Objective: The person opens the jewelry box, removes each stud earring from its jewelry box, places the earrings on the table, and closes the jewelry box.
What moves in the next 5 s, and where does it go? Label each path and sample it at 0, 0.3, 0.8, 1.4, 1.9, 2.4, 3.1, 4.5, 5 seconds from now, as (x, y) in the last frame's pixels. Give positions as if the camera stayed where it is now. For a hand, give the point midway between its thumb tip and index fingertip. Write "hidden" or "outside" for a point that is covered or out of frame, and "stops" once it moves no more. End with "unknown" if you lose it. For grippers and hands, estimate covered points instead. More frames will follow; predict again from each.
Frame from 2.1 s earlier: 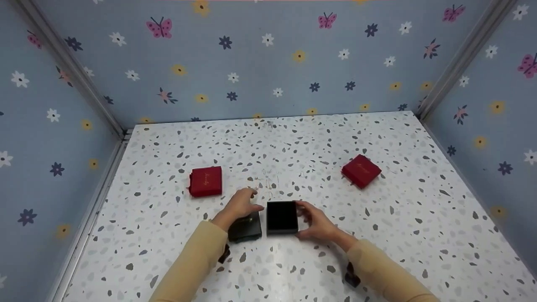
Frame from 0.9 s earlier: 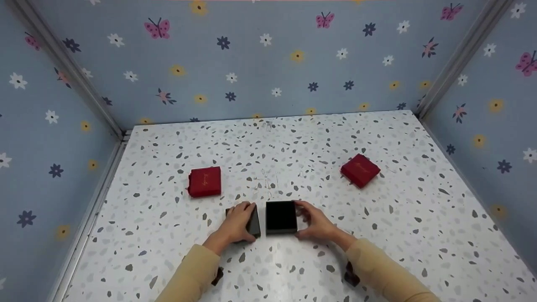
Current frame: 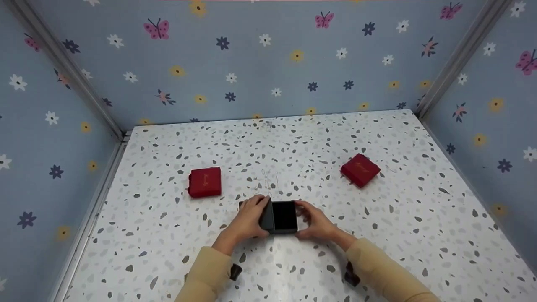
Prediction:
dark green jewelry box lid: (258, 214) (268, 214) (280, 213) (283, 214) (283, 215) (282, 215) (281, 216) (324, 213) (345, 213)
dark green jewelry box base: (284, 217) (284, 217) (284, 217) hidden hidden hidden (282, 233) (322, 230) (344, 229)
left hand: (263, 209) (274, 209) (285, 208) (288, 209) (288, 211) (287, 213) (261, 196) (204, 177) (202, 177)
right hand: (290, 214) (290, 213) (290, 213) (289, 213) (289, 213) (290, 213) (290, 213) (331, 211) (352, 212)

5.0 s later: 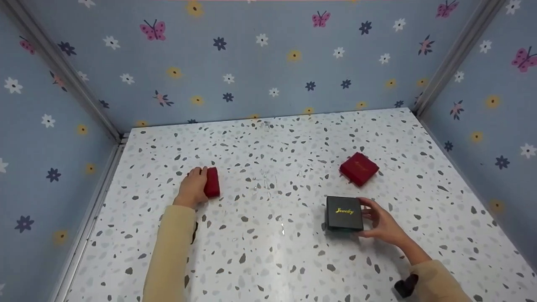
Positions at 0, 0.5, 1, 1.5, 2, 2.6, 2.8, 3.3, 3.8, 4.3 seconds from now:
dark green jewelry box lid: (344, 212) (362, 208) (371, 208) stops
dark green jewelry box base: (343, 228) (360, 224) (370, 222) stops
red jewelry box lid: (205, 181) (211, 186) (230, 203) (252, 216) (271, 223) (283, 221) stops
red jewelry box base: (211, 195) (217, 200) (235, 217) (258, 232) (278, 239) (290, 237) stops
left hand: (201, 178) (207, 184) (225, 200) (247, 213) (267, 220) (279, 217) stops
right hand: (352, 211) (367, 209) (377, 208) (379, 209) (382, 208) (367, 195) (356, 195) (330, 197) (312, 206) (303, 215)

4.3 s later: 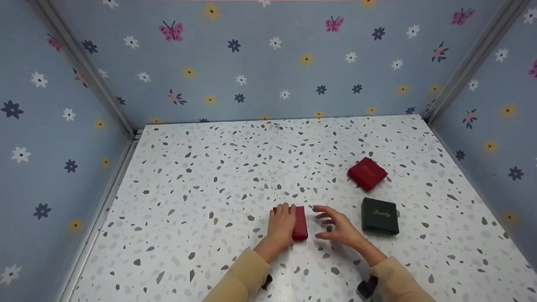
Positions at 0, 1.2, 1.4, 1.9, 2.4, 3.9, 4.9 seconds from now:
red jewelry box lid: (292, 222) (292, 223) (292, 222) (292, 222) (291, 222) (279, 215) (250, 220)
left hand: (286, 219) (287, 218) (286, 219) (287, 218) (287, 218) (274, 212) (246, 218)
right hand: (309, 216) (297, 218) stops

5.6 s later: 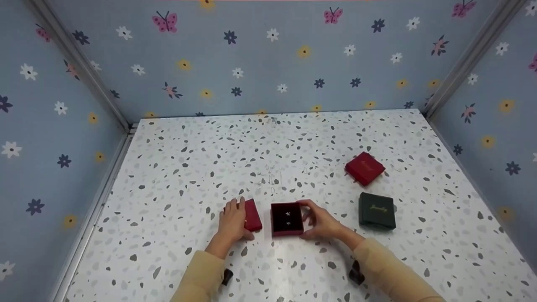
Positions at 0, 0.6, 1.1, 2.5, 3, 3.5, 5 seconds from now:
small stud earring: (288, 214) (288, 214) (288, 214) (288, 214) (288, 215) (288, 214) (253, 178)
left hand: (242, 214) (253, 206) (269, 205) (282, 209) (281, 208) (282, 208) (246, 174)

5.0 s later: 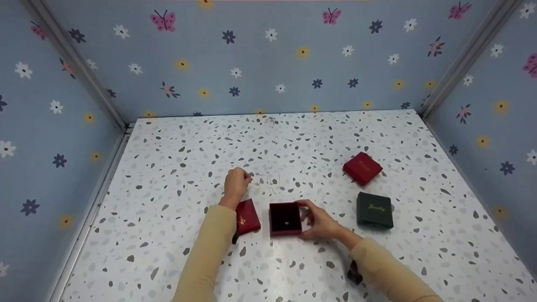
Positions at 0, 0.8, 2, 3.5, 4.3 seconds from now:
left hand: (244, 174) (239, 172) (237, 169) (253, 181) (271, 202)

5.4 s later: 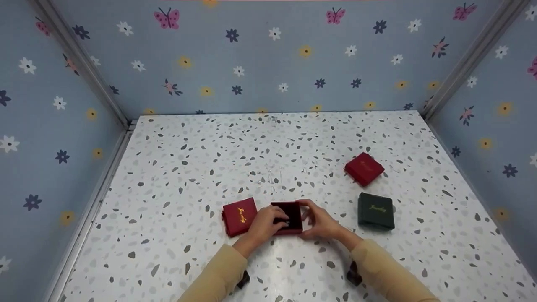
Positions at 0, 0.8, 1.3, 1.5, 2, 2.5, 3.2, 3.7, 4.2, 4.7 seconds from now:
small stud earring: (288, 221) (288, 222) (288, 221) (289, 221) (289, 216) (284, 206) (268, 187) (257, 180) (250, 182) (247, 185)
left hand: (283, 217) (282, 217) (282, 216) (282, 215) (282, 212) (278, 202) (263, 183) (250, 175) (242, 176) (240, 179)

